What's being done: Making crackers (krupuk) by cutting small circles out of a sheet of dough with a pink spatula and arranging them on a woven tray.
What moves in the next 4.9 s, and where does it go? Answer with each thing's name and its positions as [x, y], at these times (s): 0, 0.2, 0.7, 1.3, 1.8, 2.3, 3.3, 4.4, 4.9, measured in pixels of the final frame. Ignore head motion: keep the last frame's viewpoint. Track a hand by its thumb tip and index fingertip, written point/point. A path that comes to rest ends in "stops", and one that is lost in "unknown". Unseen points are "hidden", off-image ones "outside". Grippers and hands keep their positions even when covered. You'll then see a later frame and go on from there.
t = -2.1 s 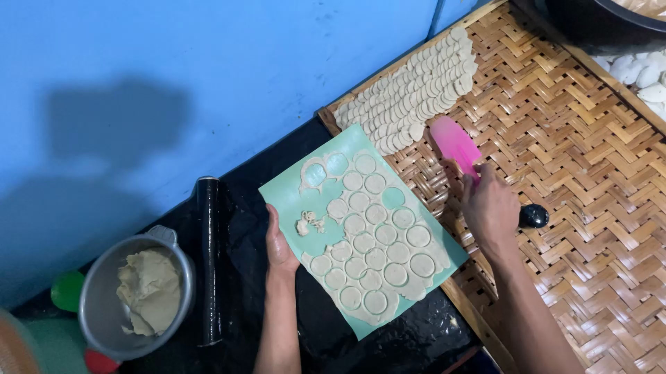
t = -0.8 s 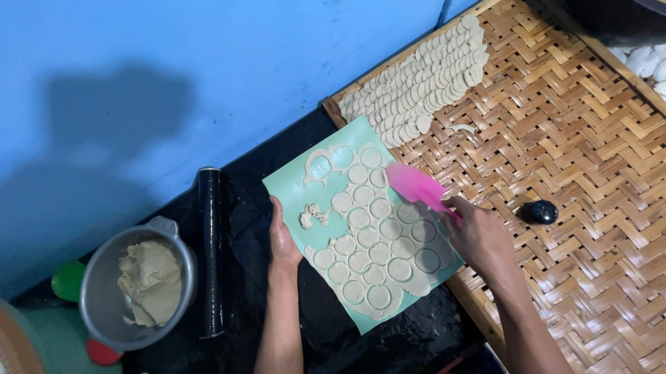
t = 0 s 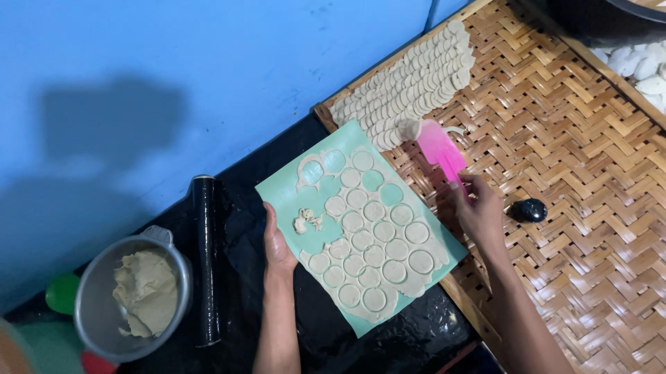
pink spatula: [441, 151] [447, 142] [447, 143] [389, 185] [388, 188] [384, 188] [449, 139] [421, 158] [403, 172]
small dough circle: [351, 178] [351, 178] [351, 178] [351, 178] [351, 178] [351, 178] [423, 117] stops
right hand: [454, 185]/[459, 181] [457, 174]/[463, 171] [461, 173]/[467, 168] [413, 217]/[418, 203] [410, 218]/[417, 209] [411, 216]/[412, 206] [459, 172]/[465, 169] [441, 190]/[446, 181] [423, 202]/[429, 189]

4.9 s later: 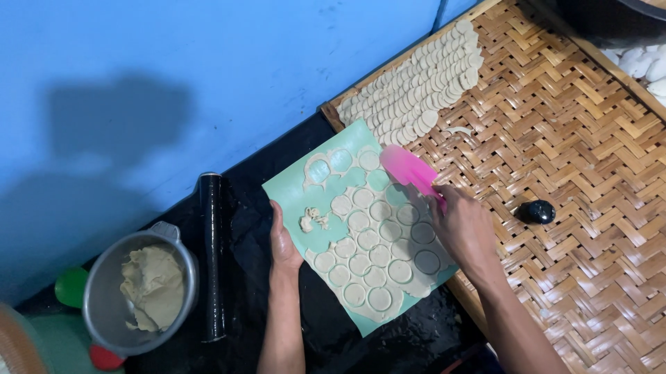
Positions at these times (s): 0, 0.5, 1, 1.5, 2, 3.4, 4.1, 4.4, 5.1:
pink spatula: [411, 171] [407, 173] [399, 173] [442, 148] [460, 132] [405, 201] [398, 198] stops
small dough circle: [369, 160] [369, 160] [371, 160] [421, 125] [440, 110] [432, 116] stops
right hand: [431, 201]/[437, 188] [427, 200]/[433, 194] [422, 201]/[426, 191] [456, 181]/[454, 178] [470, 162]/[477, 157] [430, 232]/[433, 218] [432, 225]/[429, 209] [426, 225]/[427, 212] [430, 224]/[427, 225]

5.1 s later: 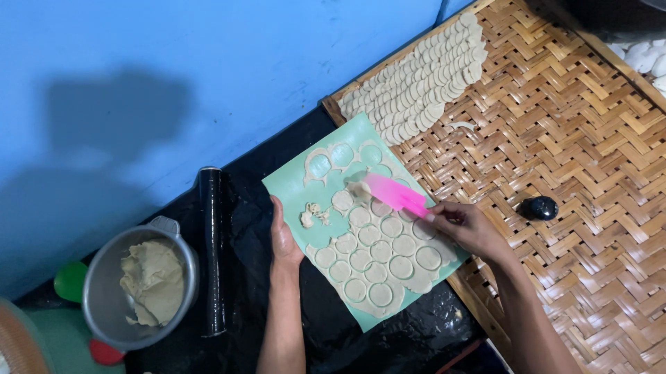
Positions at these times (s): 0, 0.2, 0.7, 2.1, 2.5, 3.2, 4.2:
pink spatula: [398, 195] [401, 189] [469, 127] [475, 159] [442, 207] [438, 209] [476, 121]
green cutting mat with dough sheet: [366, 221] [367, 222] [368, 222] [368, 221] [358, 209] stops
small dough circle: [360, 189] [368, 181] [445, 102] [439, 105] [439, 105] [439, 105] hidden
small dough circle: [406, 207] [406, 207] [406, 207] [406, 207] [406, 207] [406, 207] [452, 98]
left hand: [273, 198]/[301, 183] [273, 198]/[301, 183] [273, 196]/[302, 181] [275, 197]/[301, 182] [265, 181]/[295, 166] stops
right hand: [431, 220]/[428, 220] [435, 214]/[432, 217] [480, 159]/[478, 160] [488, 198]/[492, 185] [466, 240]/[475, 229] [462, 240]/[468, 231] [481, 155]/[488, 151]

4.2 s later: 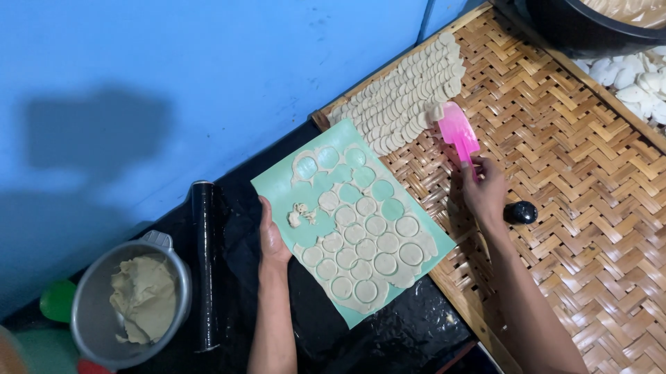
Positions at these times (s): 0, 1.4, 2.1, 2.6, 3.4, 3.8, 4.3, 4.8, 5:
pink spatula: [459, 133] [462, 135] [406, 208] [403, 221] [403, 211] [392, 198] [400, 208] [397, 208] [404, 198]
small dough circle: [366, 206] [366, 206] [366, 206] [366, 206] [366, 206] [366, 206] [366, 206] [358, 204] [369, 188]
right hand: [465, 165]/[472, 161] [471, 167]/[479, 160] [433, 241]/[436, 226] [436, 249]/[437, 239] [434, 240]/[435, 228] [422, 222]/[421, 210] [432, 232]/[431, 219] [429, 230]/[428, 224] [432, 228]/[430, 225]

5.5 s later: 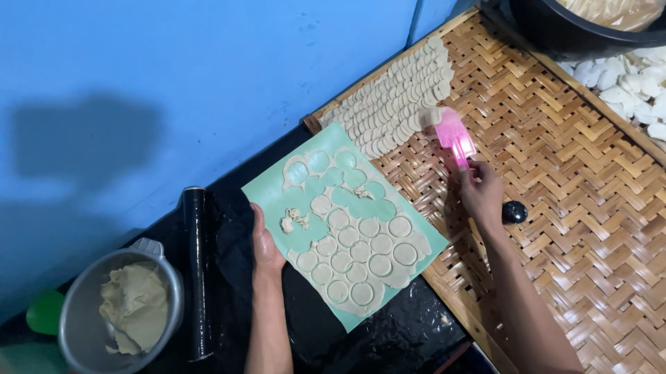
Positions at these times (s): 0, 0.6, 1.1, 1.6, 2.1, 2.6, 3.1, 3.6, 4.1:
pink spatula: [455, 136] [451, 134] [432, 180] [440, 186] [432, 195] [406, 194] [323, 196] [421, 185] [490, 195]
green cutting mat with dough sheet: [344, 225] [344, 226] [344, 226] [343, 225] [338, 224] [339, 223] [339, 224] [340, 225] [297, 196]
small dough circle: [400, 226] [400, 226] [400, 226] [400, 226] [400, 226] [400, 226] [400, 226] [400, 226] [348, 161]
left hand: [252, 205]/[280, 190] [253, 205]/[281, 191] [245, 208]/[273, 189] [251, 218]/[273, 214] [258, 242]/[273, 225] [259, 240]/[273, 226] [260, 240]/[274, 224] [257, 239]/[277, 224] [230, 256]/[246, 230]
right hand: [463, 166]/[469, 164] [460, 162]/[465, 157] [445, 213]/[454, 206] [445, 226]/[445, 223] [451, 230]/[458, 217] [431, 212]/[432, 204] [375, 228]/[346, 201] [426, 224]/[432, 216] [451, 232]/[438, 232]

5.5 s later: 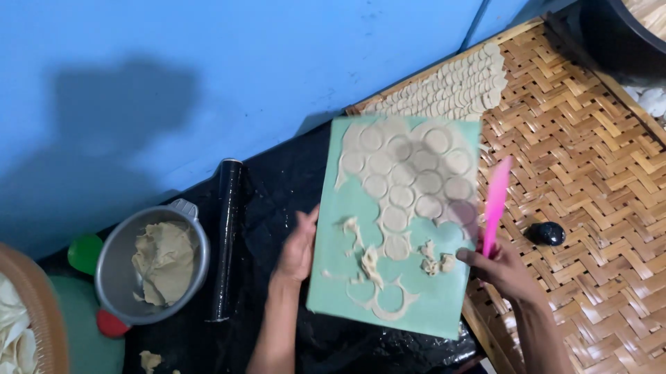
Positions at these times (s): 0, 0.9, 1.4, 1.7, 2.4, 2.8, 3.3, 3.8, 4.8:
pink spatula: [496, 203] [380, 208] [380, 207] [378, 205] [376, 201] [377, 202] [375, 207] [445, 181] [500, 138]
green cutting mat with dough sheet: [395, 225] [389, 236] [388, 235] [388, 236] [391, 239] [393, 239] [393, 240] [390, 244] [385, 246]
small dough circle: [354, 163] [341, 195] [341, 195] [341, 195] [341, 195] [341, 195] [344, 198] [421, 158] [479, 117]
left hand: [290, 211]/[333, 199] [340, 237]/[336, 209] [340, 237]/[336, 206] [340, 237]/[338, 208] [341, 238]/[339, 207] [342, 238]/[341, 206] [342, 238]/[340, 208] [340, 240]/[339, 211] [337, 242]/[334, 211]
right hand: [468, 255]/[470, 246] [408, 251]/[406, 227] [407, 245]/[405, 224] [405, 241]/[402, 220] [409, 236]/[404, 215] [414, 233]/[408, 214] [405, 236]/[404, 223] [459, 222]/[455, 211] [507, 168]/[513, 159]

